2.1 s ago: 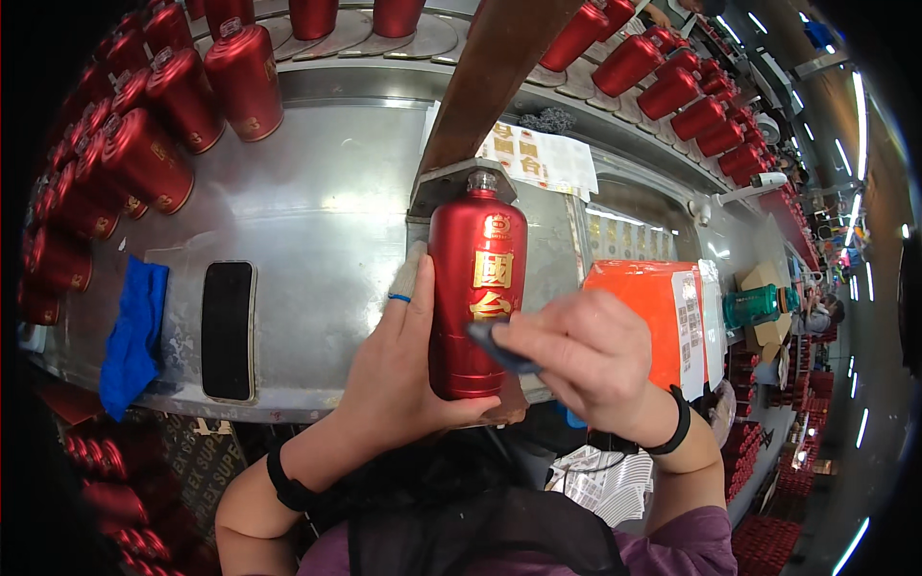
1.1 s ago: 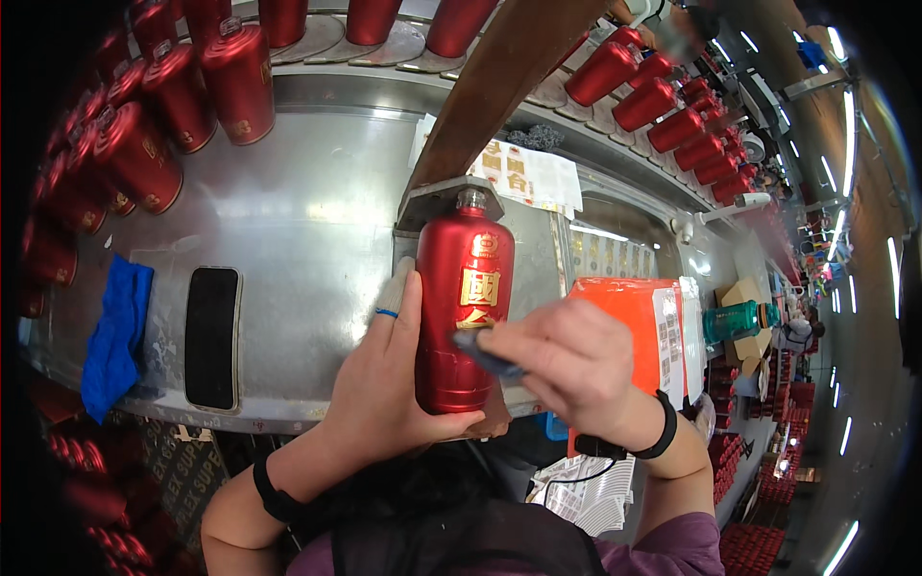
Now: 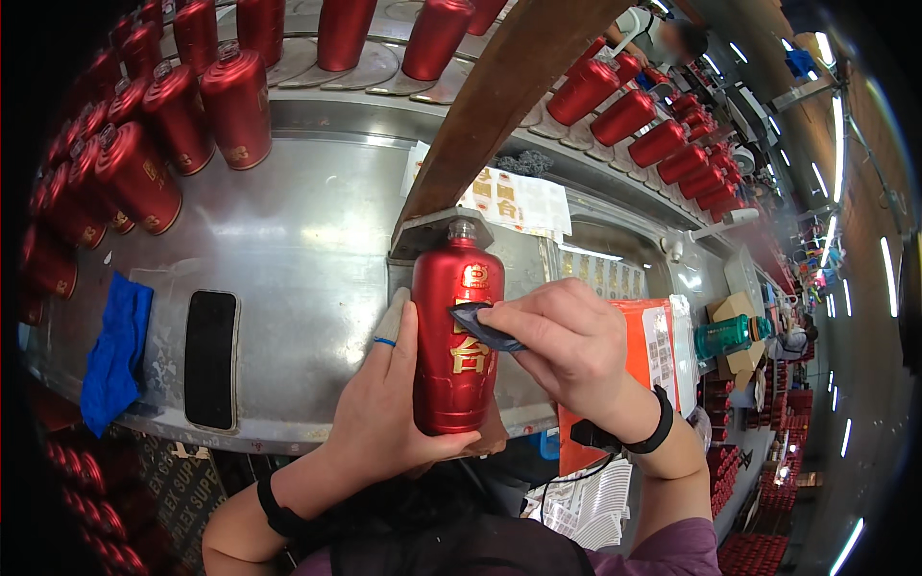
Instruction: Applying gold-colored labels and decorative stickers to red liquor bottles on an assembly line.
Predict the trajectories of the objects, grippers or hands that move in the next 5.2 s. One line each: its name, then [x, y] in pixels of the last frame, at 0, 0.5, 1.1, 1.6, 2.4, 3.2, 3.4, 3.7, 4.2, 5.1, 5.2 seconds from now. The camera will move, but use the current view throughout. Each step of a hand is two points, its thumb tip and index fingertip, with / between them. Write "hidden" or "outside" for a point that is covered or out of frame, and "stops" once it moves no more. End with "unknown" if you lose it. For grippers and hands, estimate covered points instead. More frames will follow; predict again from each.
red liquor bottle with gold characters: [457, 334] [455, 335] [450, 335] [442, 330] [458, 330] [455, 330] [452, 332] [449, 331] [433, 328] [419, 322] [416, 317]
dark blue squeegee: [484, 327] [500, 293] [468, 349] [466, 417] [458, 400] [484, 335] [489, 317] [519, 236] [494, 356] [509, 309] [464, 410]
left hand: [465, 439]/[406, 301] [464, 439]/[403, 303] [461, 444]/[400, 303] [455, 432]/[397, 292] [463, 432]/[403, 293] [464, 434]/[403, 296] [461, 433]/[402, 296] [461, 435]/[400, 296] [446, 434]/[392, 294] [434, 427]/[384, 289] [433, 428]/[381, 290]
right hand: [508, 349]/[489, 316] [495, 307]/[494, 280] [495, 353]/[473, 333] [487, 409]/[475, 394] [493, 390]/[464, 374] [495, 328]/[492, 303] [497, 298]/[491, 271] [501, 272]/[494, 247] [501, 385]/[484, 370] [490, 342]/[488, 329] [485, 372]/[480, 365]

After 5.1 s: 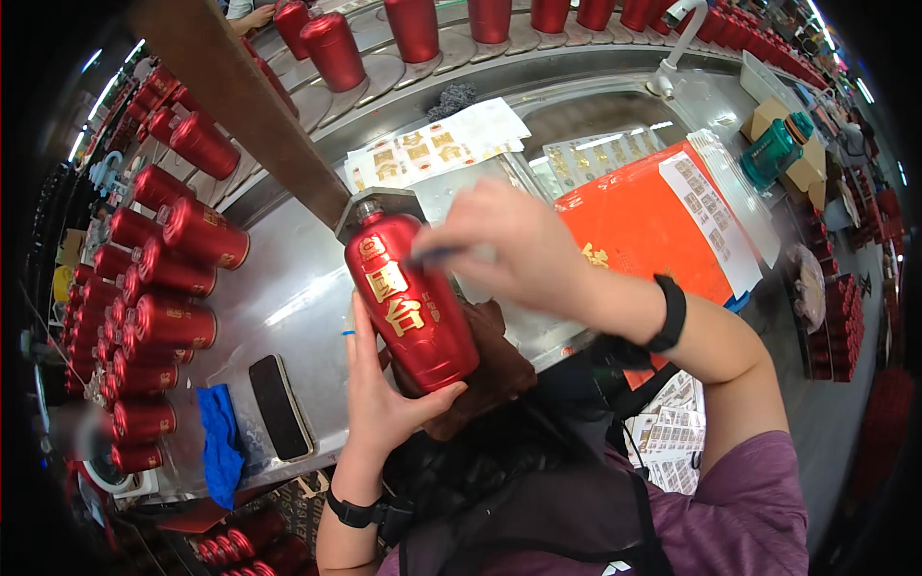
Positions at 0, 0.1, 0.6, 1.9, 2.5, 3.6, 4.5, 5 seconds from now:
dark blue squeegee: [436, 253] [432, 366] [433, 300] [613, 117] [612, 139] [618, 155] [616, 162] hidden
sheet of gold band decals: [602, 158] [602, 158] [602, 158] [602, 158] [602, 158] [602, 158] [542, 171] [558, 180]
left hand: [460, 386]/[353, 291] [460, 388]/[352, 293] [458, 388]/[349, 296] [736, 255]/[699, 233] [738, 295]/[724, 322] [721, 271]/[710, 297] stops
right hand: [440, 291]/[422, 282] [444, 321]/[425, 319] [459, 288]/[447, 265] [584, 125]/[579, 128] [597, 140]/[601, 142] [608, 158]/[605, 153] [610, 178]/[600, 173] [620, 183]/[620, 180]

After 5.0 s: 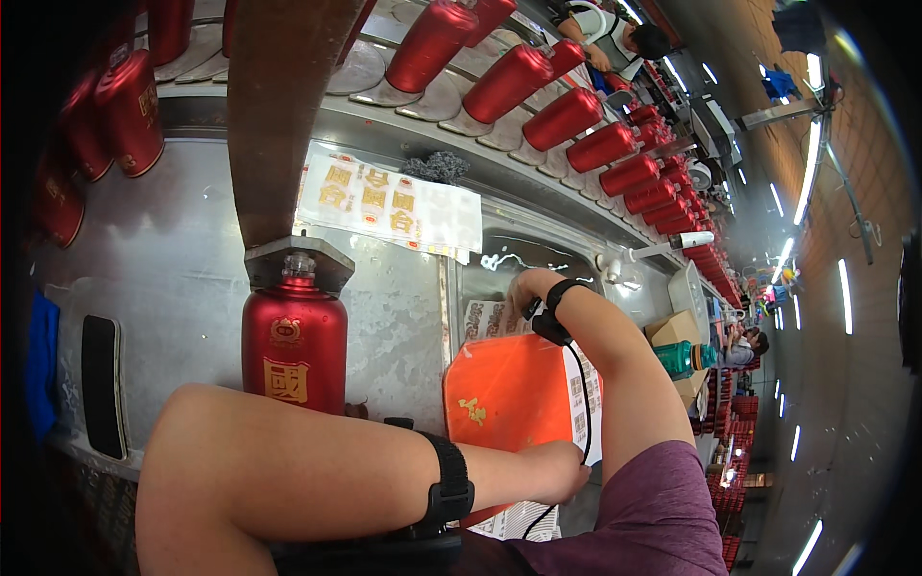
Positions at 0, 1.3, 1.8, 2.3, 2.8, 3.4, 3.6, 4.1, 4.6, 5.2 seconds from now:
dark blue squeegee: hidden [643, 312] [672, 363] [685, 394] [630, 403] [581, 409] [584, 434] [557, 475] [549, 484] hidden
sheet of gold band decals: [491, 320] [589, 277] [611, 346] [627, 382] [535, 409] [518, 421] [508, 412] stops
left hand: [588, 471]/[566, 482] [539, 555]/[527, 553] outside/[520, 572] [514, 469]/[493, 422] [521, 413]/[507, 383] [498, 449]/[476, 401] [483, 476]/[475, 413] [263, 510]/[269, 450] [166, 456]/[180, 411] [321, 495]/[333, 473]
right hand: [520, 321]/[520, 317] [628, 278]/[622, 263] [652, 333]/[650, 314] [666, 366]/[661, 352] [578, 345]/[579, 341] [552, 387]/[558, 371] [552, 412]/[559, 405] [539, 443]/[552, 437] [534, 458]/[552, 453] [567, 453]/[570, 448]

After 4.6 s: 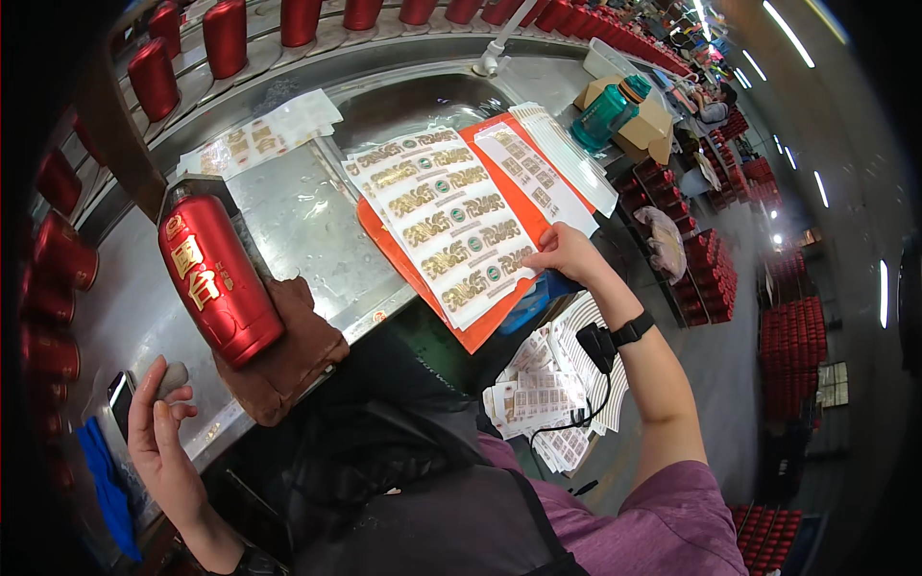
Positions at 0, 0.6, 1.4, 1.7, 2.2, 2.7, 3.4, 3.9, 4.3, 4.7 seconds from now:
dark blue squeegee: [559, 281] hidden hidden hidden [603, 236] [587, 187] [606, 188] [638, 191] [460, 90] [458, 130]
gold decal strip with green emblem: [490, 275] [503, 275] [587, 351] [585, 337] [546, 222] [518, 122] [557, 128] [574, 169] [412, 71] [414, 119]
left hand: [160, 402]/[161, 364] [345, 407]/[346, 381] [369, 410]/[361, 405] [337, 409]/[339, 393] [347, 440]/[337, 429] [326, 446]/[324, 429] [327, 377]/[323, 362] [430, 340]/[426, 314] [368, 426]/[378, 379] [117, 463]/[126, 409]
right hand: [524, 261]/[542, 250] [544, 234]/[547, 230] [602, 252]/[598, 238] [616, 250]/[610, 236] [598, 179]/[592, 168] [579, 139]/[571, 132] [605, 134]/[595, 122] [615, 105]/[596, 92] [425, 59]/[422, 65] [441, 110]/[450, 110]

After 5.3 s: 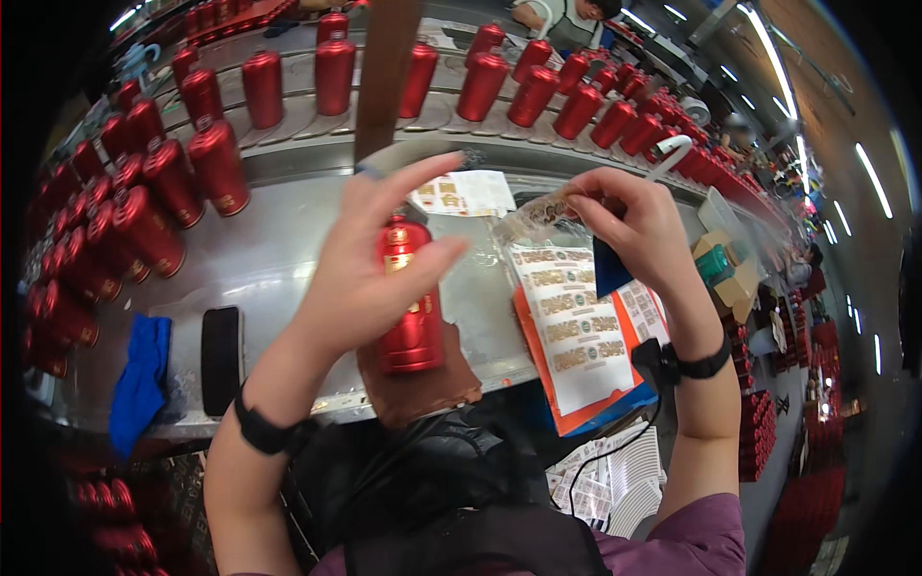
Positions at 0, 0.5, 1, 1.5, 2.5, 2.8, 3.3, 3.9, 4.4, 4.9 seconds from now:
red liquor bottle with gold characters: [408, 305] [408, 305] [408, 305] [408, 305] [408, 305] [408, 305] [408, 305] [400, 288] stops
dark blue squeegee: [611, 268] [532, 389] [493, 384] [504, 383] [507, 378] [507, 377] [505, 374] [475, 378] [477, 374] [478, 371]
gold decal strip with green emblem: [536, 216] [410, 329] [398, 336] [400, 337] [409, 337] stops
left hand: [445, 252]/[445, 177] [370, 333]/[367, 327] [362, 330]/[362, 329] [361, 334]/[361, 333] [367, 336]/[365, 333] [367, 334]/[365, 332] [364, 333]/[364, 329] [415, 350]/[374, 281] [416, 354]/[376, 279] [407, 347]/[373, 282]
right hand: [575, 203]/[573, 195] [501, 323]/[492, 306] [464, 330]/[458, 327] [472, 333]/[470, 333] [476, 326]/[473, 328] [474, 327]/[470, 329] [473, 326]/[470, 323] [429, 336]/[433, 287] [430, 331]/[432, 285] [434, 325]/[433, 286]

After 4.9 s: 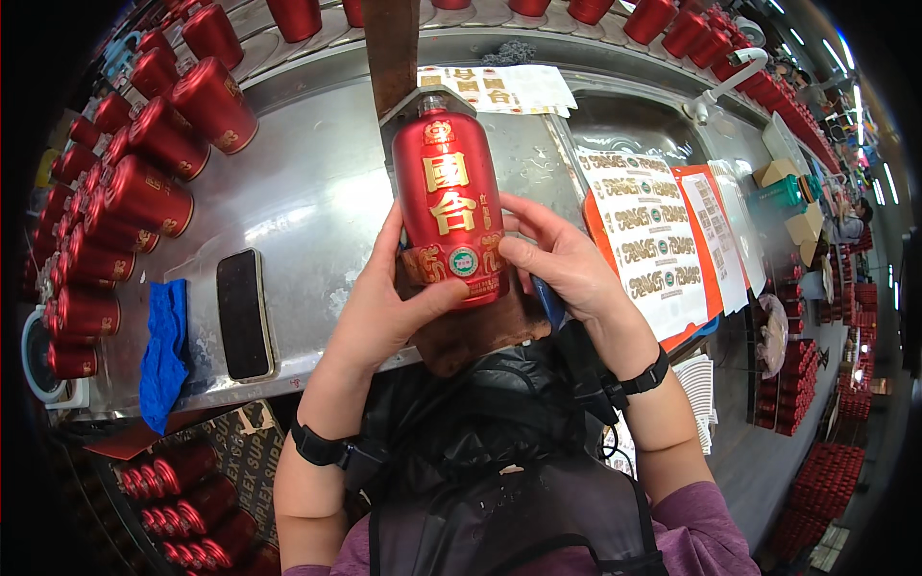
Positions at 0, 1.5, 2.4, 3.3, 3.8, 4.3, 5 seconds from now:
gold decal strip with green emblem: [462, 262] [467, 261] [465, 264] [461, 265] [467, 262] [462, 264] [426, 266]
left hand: [461, 276]/[413, 197] [471, 268]/[430, 196] [445, 253]/[415, 201] [445, 279]/[393, 200] [450, 284]/[399, 200] [478, 319]/[394, 188] [453, 263]/[393, 195]
right hand: [495, 247]/[489, 197] [491, 248]/[485, 200] [495, 242]/[483, 198] [494, 290]/[486, 203] [495, 286]/[487, 204] [501, 240]/[487, 204] [489, 257]/[480, 210]

